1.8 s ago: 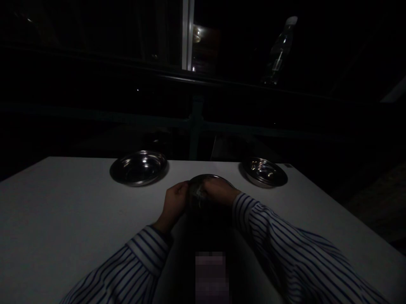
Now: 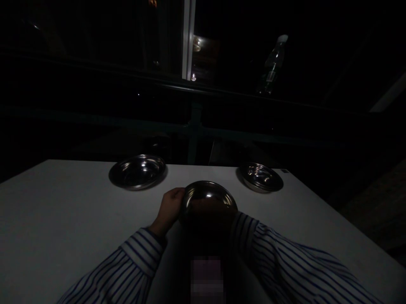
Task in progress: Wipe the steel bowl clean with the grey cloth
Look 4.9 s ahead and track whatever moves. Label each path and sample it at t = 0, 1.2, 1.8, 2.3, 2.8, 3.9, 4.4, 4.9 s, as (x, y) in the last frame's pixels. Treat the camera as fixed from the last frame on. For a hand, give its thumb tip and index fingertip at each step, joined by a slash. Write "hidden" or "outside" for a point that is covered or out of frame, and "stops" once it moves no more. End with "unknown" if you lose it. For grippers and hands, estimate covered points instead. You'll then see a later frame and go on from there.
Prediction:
grey cloth: hidden hidden (196, 197) (192, 201) (192, 201) (196, 199) (192, 199) (188, 206)

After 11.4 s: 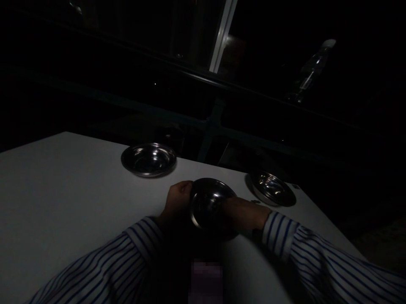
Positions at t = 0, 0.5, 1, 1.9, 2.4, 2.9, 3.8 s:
grey cloth: (222, 213) (217, 210) (212, 206) (204, 198) (201, 196) hidden hidden

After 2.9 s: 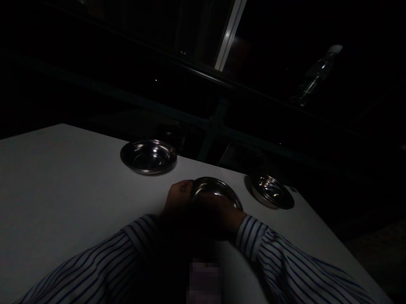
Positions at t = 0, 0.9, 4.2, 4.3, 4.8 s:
left hand: (194, 184)/(199, 188) (191, 183)/(197, 186) (191, 181)/(193, 181) stops
right hand: (200, 212)/(193, 205) (199, 225)/(190, 218) (198, 213)/(192, 210) (198, 211)/(192, 207) (198, 200)/(193, 195)

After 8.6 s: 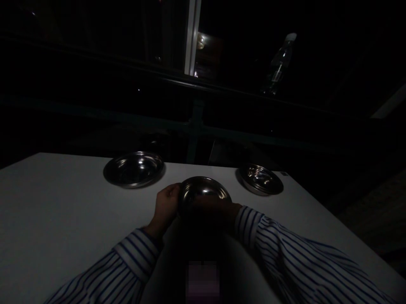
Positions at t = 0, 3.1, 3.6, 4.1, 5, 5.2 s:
steel bowl: (205, 203) (202, 196) (199, 195) (200, 198) stops
grey cloth: (190, 204) hidden hidden hidden (183, 201) (190, 190)
left hand: (180, 186)/(183, 185) (174, 184)/(179, 182) (172, 183)/(175, 180) (174, 184)/(178, 181) (177, 185)/(182, 185) (177, 186)/(182, 187)
right hand: (198, 212)/(190, 209) (197, 224)/(187, 220) unknown

